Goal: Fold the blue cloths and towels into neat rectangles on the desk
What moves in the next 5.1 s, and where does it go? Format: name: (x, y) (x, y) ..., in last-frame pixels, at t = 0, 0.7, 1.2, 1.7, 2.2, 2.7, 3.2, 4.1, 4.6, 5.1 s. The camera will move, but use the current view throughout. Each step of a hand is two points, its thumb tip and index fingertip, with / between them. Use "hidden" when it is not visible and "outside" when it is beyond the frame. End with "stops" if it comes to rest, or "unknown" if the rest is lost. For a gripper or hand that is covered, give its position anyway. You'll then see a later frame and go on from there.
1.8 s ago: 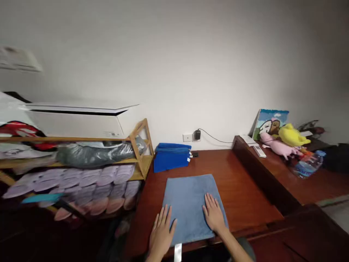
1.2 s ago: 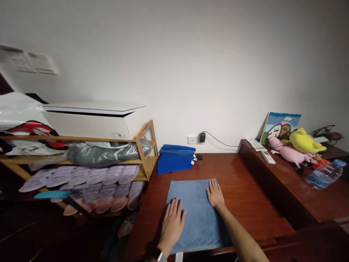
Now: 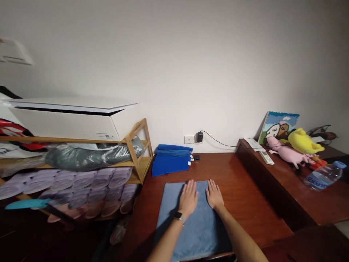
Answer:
left hand: (195, 192)/(195, 182) (172, 193)/(169, 184) (205, 200)/(205, 190) (172, 207)/(172, 195) (206, 218)/(205, 203) (163, 234)/(162, 218) (201, 230)/(203, 213) (211, 215)/(214, 204) (168, 218)/(168, 205) (200, 204)/(201, 193)
right hand: (207, 189)/(209, 181) (206, 189)/(208, 180) (206, 194)/(206, 185) (207, 196)/(208, 187) (210, 210)/(211, 199) (209, 213)/(211, 200) (210, 225)/(211, 210) (210, 212)/(209, 201) (208, 203)/(208, 193) (206, 197)/(207, 188)

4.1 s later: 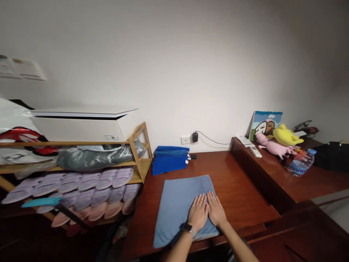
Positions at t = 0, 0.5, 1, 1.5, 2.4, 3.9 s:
left hand: (207, 205)/(210, 196) (168, 211)/(167, 200) (197, 197)/(198, 188) (170, 199)/(169, 191) (171, 188)/(170, 180) (186, 191)/(186, 182)
right hand: (206, 205)/(205, 195) (205, 196)/(205, 188) (203, 191)/(204, 183) (203, 188)/(203, 181) (202, 183)/(203, 176) (203, 188)/(203, 180)

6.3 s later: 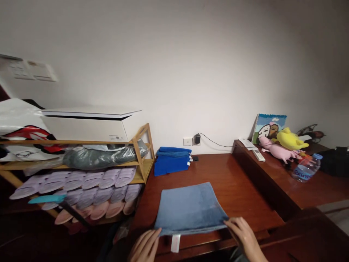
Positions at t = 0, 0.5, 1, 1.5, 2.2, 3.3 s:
light blue square cloth: (190, 209) (215, 215) (221, 153) (223, 167) stops
royal blue towel: (171, 165) (171, 165) (171, 165) (171, 165) (171, 165) (173, 187)
right hand: (231, 228)/(223, 222) (251, 180)/(248, 180) (246, 144)/(244, 143) (240, 180)/(237, 178) (226, 183)/(226, 179) (175, 218)/(172, 207)

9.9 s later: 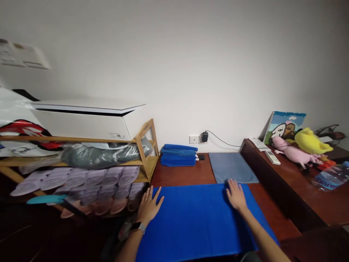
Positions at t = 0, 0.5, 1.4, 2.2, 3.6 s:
left hand: (162, 197)/(159, 187) (162, 197)/(159, 187) (164, 194)/(163, 184) (163, 195)/(163, 186) (163, 213)/(163, 201)
right hand: (226, 189)/(226, 181) (215, 193)/(215, 184) (206, 191)/(206, 182) (243, 191)/(243, 184) (244, 204)/(243, 195)

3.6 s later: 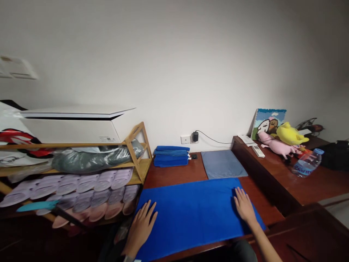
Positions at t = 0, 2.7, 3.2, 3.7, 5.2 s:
royal blue towel: (195, 215) (189, 210) (183, 216) (163, 227) (168, 219)
left hand: (156, 213)/(156, 201) (265, 229)/(265, 223) (226, 214)/(225, 213) (132, 256)/(134, 256) (125, 227)/(127, 229)
right hand: (233, 197)/(233, 189) (238, 177)/(238, 180) (221, 168)/(223, 170) (142, 191)/(143, 191) (182, 172)/(179, 174)

